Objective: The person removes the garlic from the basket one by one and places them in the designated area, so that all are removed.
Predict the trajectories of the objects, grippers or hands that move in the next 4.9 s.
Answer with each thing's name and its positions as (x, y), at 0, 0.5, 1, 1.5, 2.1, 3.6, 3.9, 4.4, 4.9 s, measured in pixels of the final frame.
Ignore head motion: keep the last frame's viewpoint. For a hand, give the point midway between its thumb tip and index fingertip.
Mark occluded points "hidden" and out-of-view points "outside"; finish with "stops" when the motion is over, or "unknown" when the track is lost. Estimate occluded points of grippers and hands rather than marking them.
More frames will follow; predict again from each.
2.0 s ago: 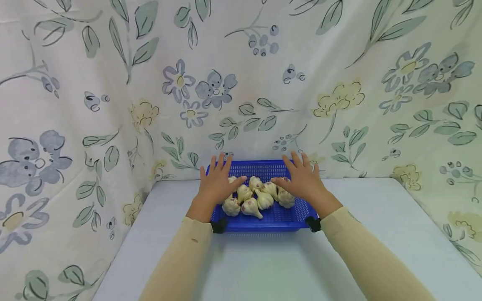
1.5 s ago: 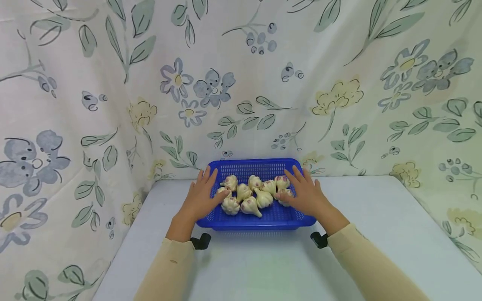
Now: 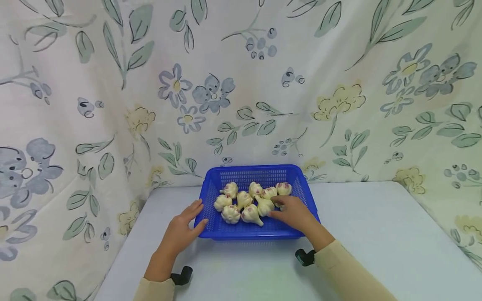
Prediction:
garlic bulb: (265, 207) (264, 207) (262, 210) (260, 215) (260, 218) (257, 211) (257, 209) (259, 202) (273, 192)
right hand: (270, 207) (265, 205) (262, 209) (262, 214) (260, 219) (258, 211) (258, 209) (259, 202) (275, 192)

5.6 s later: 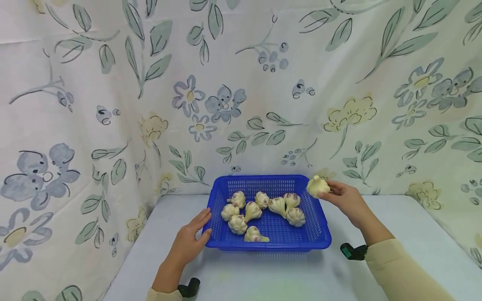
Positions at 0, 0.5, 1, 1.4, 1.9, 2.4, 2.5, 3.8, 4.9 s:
garlic bulb: (318, 187) (332, 191) (335, 204) (331, 204) (328, 201) stops
right hand: (323, 187) (338, 192) (340, 204) (337, 204) (333, 203) (330, 200) (330, 200) (331, 201) (340, 187)

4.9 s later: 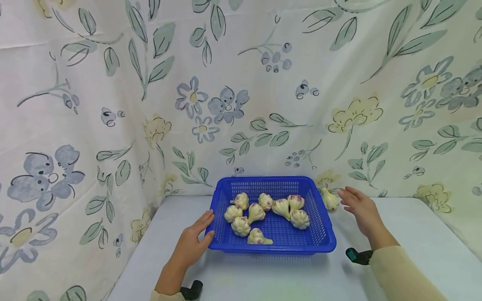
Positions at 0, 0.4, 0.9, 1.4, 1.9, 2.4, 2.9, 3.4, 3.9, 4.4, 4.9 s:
right hand: (345, 189) (327, 188) (293, 195) (263, 199) (258, 202) (253, 212) (250, 223) (250, 234) (251, 238) stops

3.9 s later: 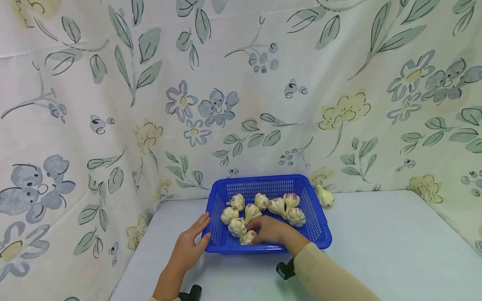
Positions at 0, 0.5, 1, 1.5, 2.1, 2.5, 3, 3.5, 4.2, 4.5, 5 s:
garlic bulb: (249, 238) (249, 238) (248, 238) (245, 236) (244, 228) (243, 224) (243, 221) (244, 220) (248, 216) (249, 214) (250, 211)
right hand: (247, 239) (248, 239) (246, 240) (243, 236) (241, 227) (241, 223) (242, 219) (243, 218) (248, 213) (249, 212) (251, 209)

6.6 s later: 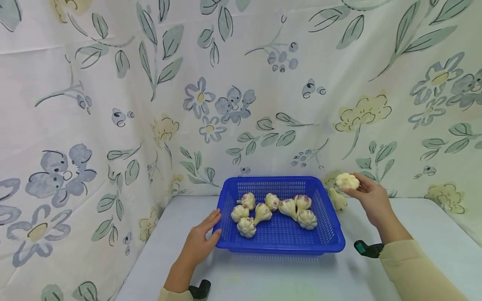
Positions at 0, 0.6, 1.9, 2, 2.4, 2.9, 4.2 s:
garlic bulb: (347, 182) (361, 198) (355, 199) stops
right hand: (350, 180) (366, 197) (360, 198) (360, 198) (359, 197) (360, 197) (355, 167)

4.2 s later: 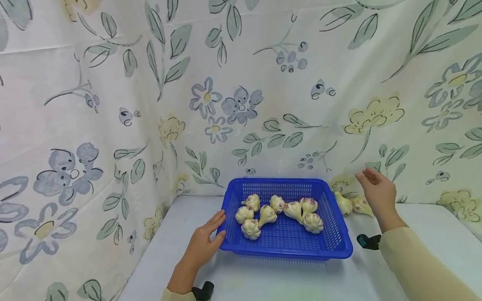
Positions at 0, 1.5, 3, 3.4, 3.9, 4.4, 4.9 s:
right hand: (364, 171) (273, 178) (265, 214) (265, 218) (267, 224) stops

